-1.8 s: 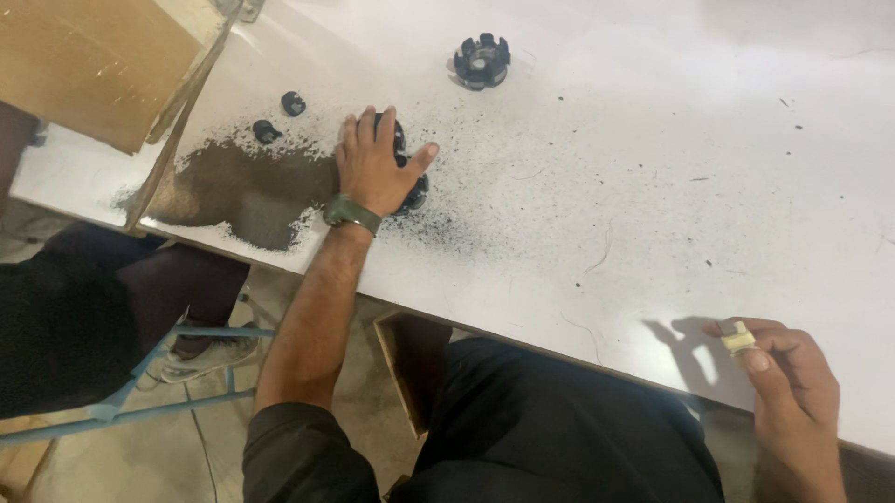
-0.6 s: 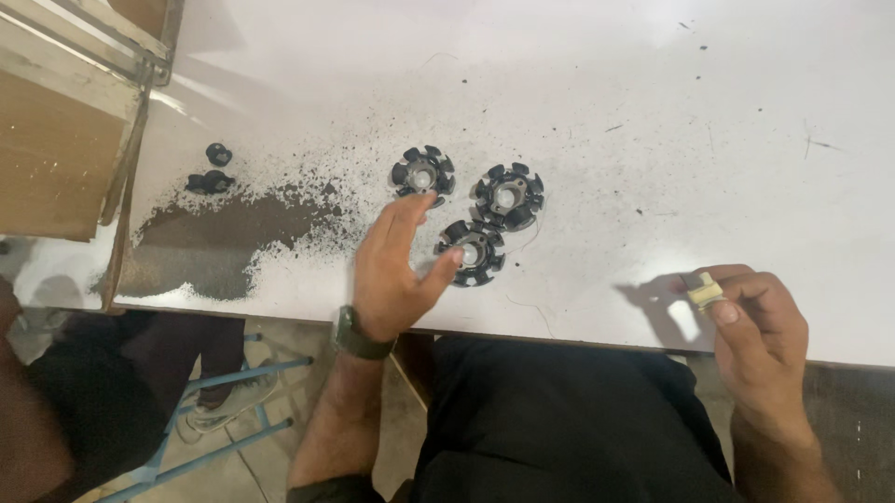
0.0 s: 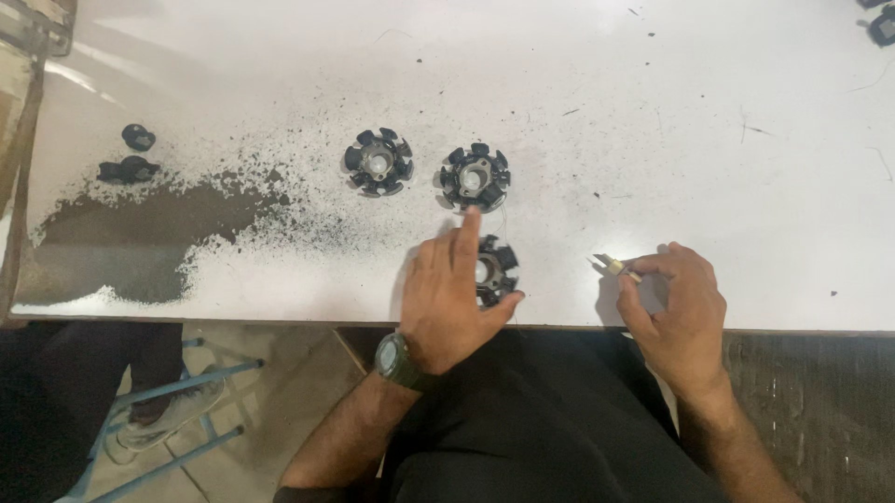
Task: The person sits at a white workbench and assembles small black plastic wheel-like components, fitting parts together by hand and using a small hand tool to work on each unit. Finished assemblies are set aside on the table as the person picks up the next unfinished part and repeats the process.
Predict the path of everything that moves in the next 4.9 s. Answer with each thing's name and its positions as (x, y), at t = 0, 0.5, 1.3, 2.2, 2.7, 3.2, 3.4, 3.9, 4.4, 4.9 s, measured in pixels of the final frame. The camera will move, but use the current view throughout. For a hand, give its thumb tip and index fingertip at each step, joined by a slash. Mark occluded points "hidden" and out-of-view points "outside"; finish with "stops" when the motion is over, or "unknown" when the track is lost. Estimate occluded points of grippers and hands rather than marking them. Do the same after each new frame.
black stator core with metal hub: (484, 271) (524, 288) (528, 296) (528, 300) (529, 296) (532, 294) (534, 293) (519, 300) (530, 299) (531, 300)
small blade with yellow taped handle: (614, 265) (587, 284) (578, 287) (566, 321) (566, 322) (568, 318) (566, 320) (584, 297) (569, 298) (569, 301)
left hand: (522, 306)/(469, 208) (540, 305)/(522, 286) (538, 318)/(522, 295) (525, 304)/(524, 291) (534, 307)/(527, 297) (528, 296)/(524, 291) (526, 299)/(524, 290) (498, 283)/(484, 261) (523, 295)/(515, 281) (521, 286)/(523, 269)
right hand: (624, 279)/(639, 267) (592, 295)/(604, 283) (570, 292)/(587, 279) (555, 319)/(564, 311) (555, 317)/(562, 305) (559, 314)/(565, 307) (558, 314)/(559, 307) (576, 300)/(589, 294) (558, 296)/(567, 289) (556, 299)/(567, 290)

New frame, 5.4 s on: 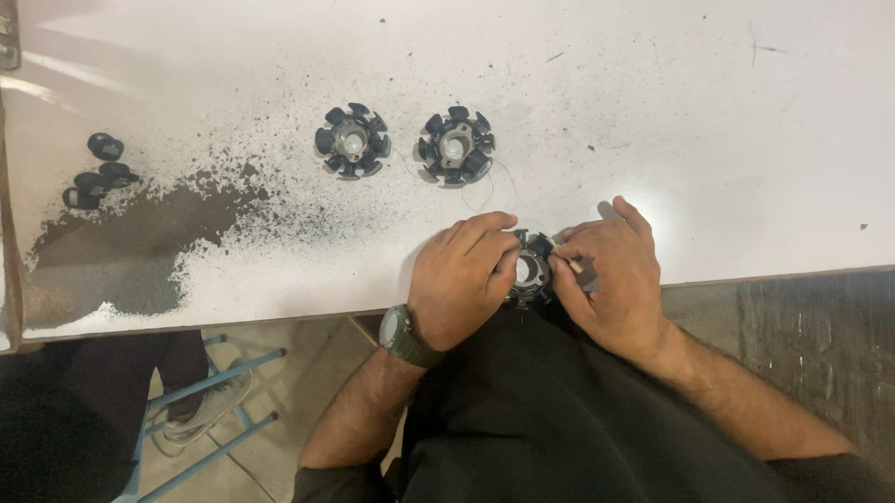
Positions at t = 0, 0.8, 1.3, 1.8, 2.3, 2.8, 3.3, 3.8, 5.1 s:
black stator core with metal hub: (527, 268) (533, 271) (531, 271) (532, 271) (533, 270) (666, 142) (701, 112) stops
black stator core with metal hub: (454, 145) (454, 145) (454, 145) (454, 145) (454, 145) (467, 143) (515, 252) (517, 248) (525, 259)
small blade with yellow taped handle: (571, 261) (556, 272) (555, 271) (556, 272) (554, 265) (675, 169) (577, 234) (554, 238) (568, 270)
left hand: (512, 252)/(514, 240) (513, 258)/(512, 243) (515, 261)/(514, 248) (514, 269)/(510, 253) (517, 273)/(513, 258) (468, 184)/(492, 79) (553, 290)/(505, 231) (525, 262)/(511, 246) (522, 263)/(515, 251)
right hand: (557, 261)/(564, 251) (554, 280)/(561, 271) (554, 277)/(560, 270) (553, 276)/(559, 270) (555, 273)/(555, 266) (678, 177)/(694, 171) (578, 243)/(591, 228) (554, 249)/(557, 234) (557, 270)/(562, 259)

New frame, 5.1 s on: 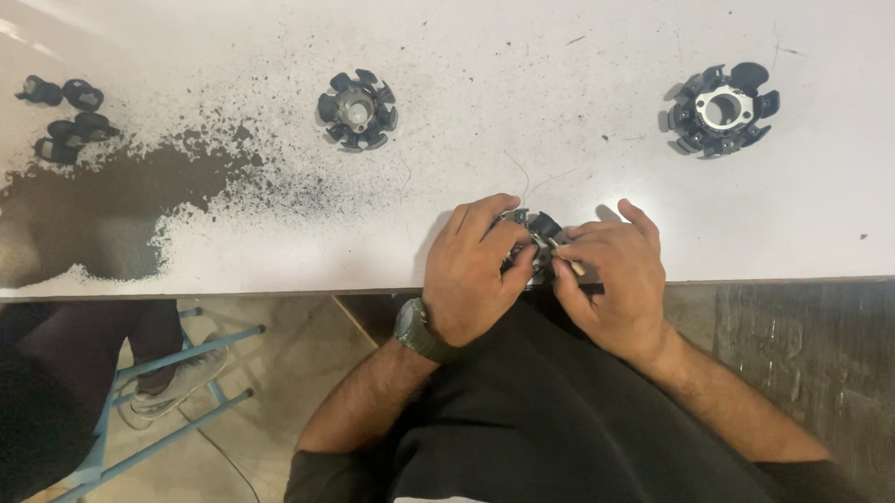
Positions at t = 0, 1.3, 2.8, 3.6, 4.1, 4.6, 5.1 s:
small blade with yellow taped handle: (571, 261) (560, 254) (569, 246) (566, 242) (552, 253) (556, 263) (555, 262)
left hand: (525, 251)/(520, 239) (529, 246)/(525, 240) (511, 213)/(511, 208) (508, 259)/(513, 243) (511, 237)/(512, 223) (509, 249)/(510, 237) (505, 251)/(504, 242)
right hand: (559, 261)/(566, 250) (559, 257)/(557, 249) (553, 244)/(562, 233) (552, 242)/(560, 229) (547, 261)/(559, 251) (546, 265)/(552, 254) (544, 264)/(551, 255)

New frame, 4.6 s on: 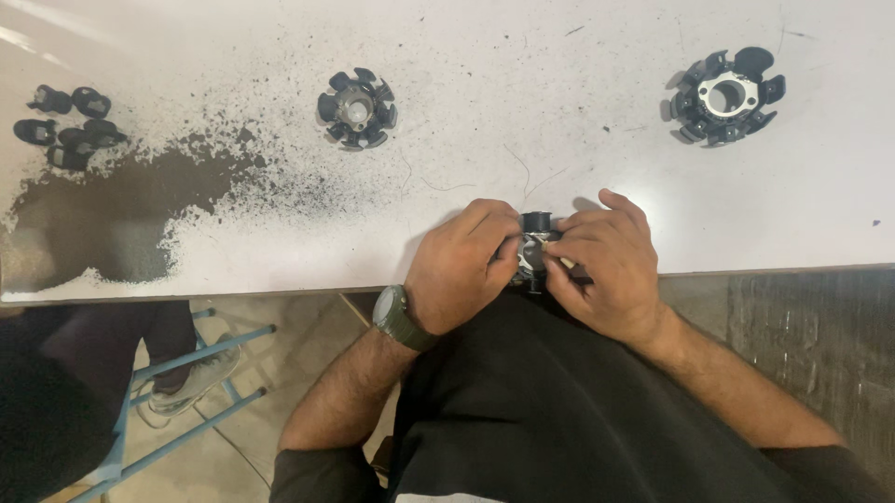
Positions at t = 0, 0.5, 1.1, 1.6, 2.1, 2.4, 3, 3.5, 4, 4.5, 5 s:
black stator core with metal hub: (534, 251) (532, 252) (533, 250) (647, 178) (673, 160) (686, 154) stops
black stator core with metal hub: (355, 109) (355, 109) (355, 109) (355, 109) (465, 178) (512, 220) (520, 226) stops
small blade with yellow taped handle: (559, 257) (559, 256) (547, 246) (686, 170) (713, 151) (714, 149) (568, 233) (563, 243) stops
left hand: (512, 244)/(513, 232) (508, 246)/(507, 237) (508, 251)/(508, 238) (368, 132)/(278, 29) (507, 219)/(441, 87) (541, 258)/(510, 148) (516, 229)/(513, 209) (517, 232)/(515, 218) (519, 237)/(515, 228) (519, 229)/(510, 226) (515, 228)/(508, 226)
right hand: (549, 259)/(555, 248) (548, 258)/(554, 249) (546, 251)/(549, 249) (674, 177)/(688, 179) (706, 164)/(723, 166) (706, 155)/(727, 153) (555, 236)/(564, 224) (549, 243)/(555, 229) (545, 240)/(550, 227) (552, 241)/(559, 225) (546, 239)/(547, 230)

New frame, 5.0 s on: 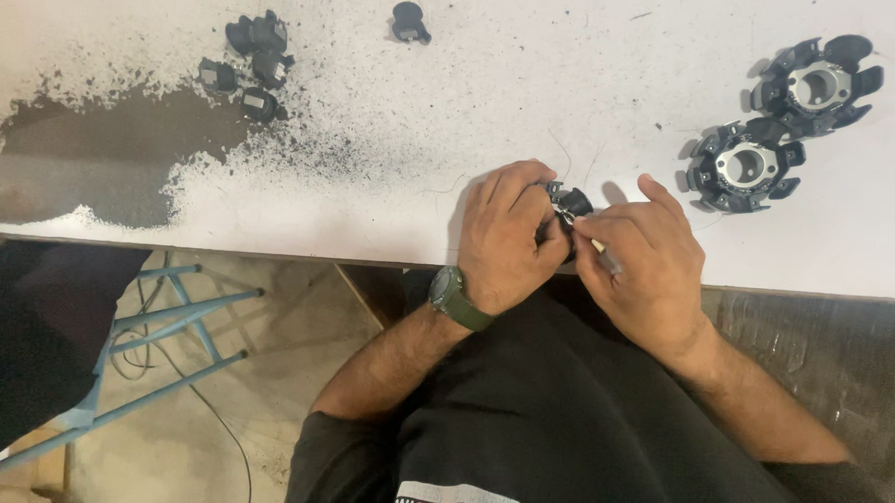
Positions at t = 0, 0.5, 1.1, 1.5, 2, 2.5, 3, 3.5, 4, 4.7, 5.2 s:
black stator core with metal hub: (559, 217) (549, 224) (552, 230) (558, 235) (558, 236) (563, 236) (575, 228) (575, 228) (575, 228) (564, 223) (771, 163)
small blade with yellow taped handle: (592, 240) (604, 228) (597, 221) (583, 242) (579, 240) (584, 239) (663, 159) (623, 130) stops
left hand: (546, 219)/(540, 216) (529, 209)/(535, 179) (539, 237)/(549, 216) (535, 219)/(537, 207) (531, 232)/(532, 222) (536, 233)/(535, 224) (446, 166)/(441, 160) (440, 175)/(424, 145) stops
right hand: (578, 236)/(584, 226) (589, 224)/(603, 215) (582, 222)/(590, 208) (570, 242)/(579, 231) (566, 239)/(576, 231) (570, 235)/(580, 228) (644, 160)/(658, 147) unknown

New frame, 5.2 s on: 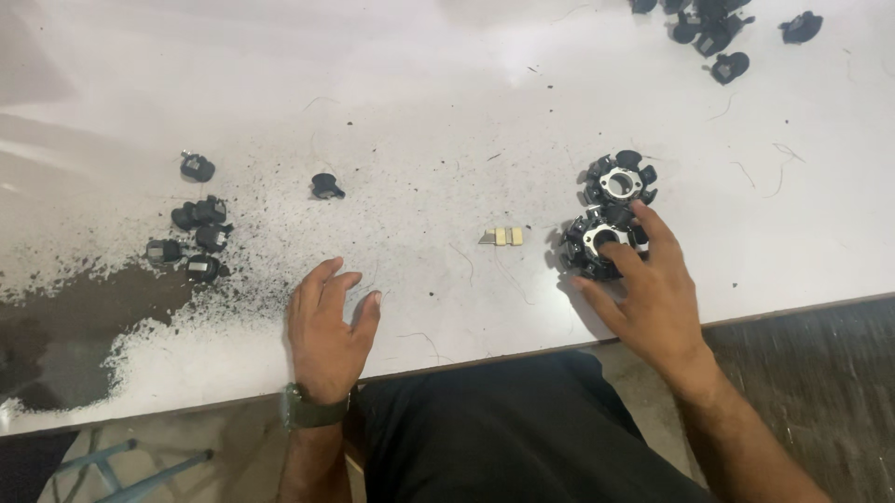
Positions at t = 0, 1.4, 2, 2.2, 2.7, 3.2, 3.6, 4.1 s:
black stator core with metal hub: (620, 183) outside hidden hidden hidden hidden hidden hidden
black stator core with metal hub: (582, 246) outside hidden hidden hidden hidden hidden hidden
black stator core with metal hub: (607, 242) outside hidden hidden hidden hidden hidden hidden
small blade with yellow taped handle: (503, 236) (503, 236) (503, 236) (503, 236) (503, 225) (451, 359) (530, 296) (462, 328)
bunch of small black plastic bobbins: (197, 224) (197, 224) (197, 224) (197, 224) (197, 224) (197, 219) (300, 170) (417, 102)
left hand: (374, 300)/(355, 279) (364, 309)/(346, 287) (502, 378)/(499, 321) (430, 412)/(425, 384) (450, 302)/(422, 242) (257, 246)/(154, 187) (347, 182)/(324, 140) (459, 103)/(441, 84)
right hand: (580, 283)/(606, 250) (784, 202)/outside (543, 303)/(587, 228) (493, 436)/(464, 372) (535, 233)/(532, 215) (467, 364)/(467, 350) (537, 310)/(536, 301) (476, 336)/(483, 326)

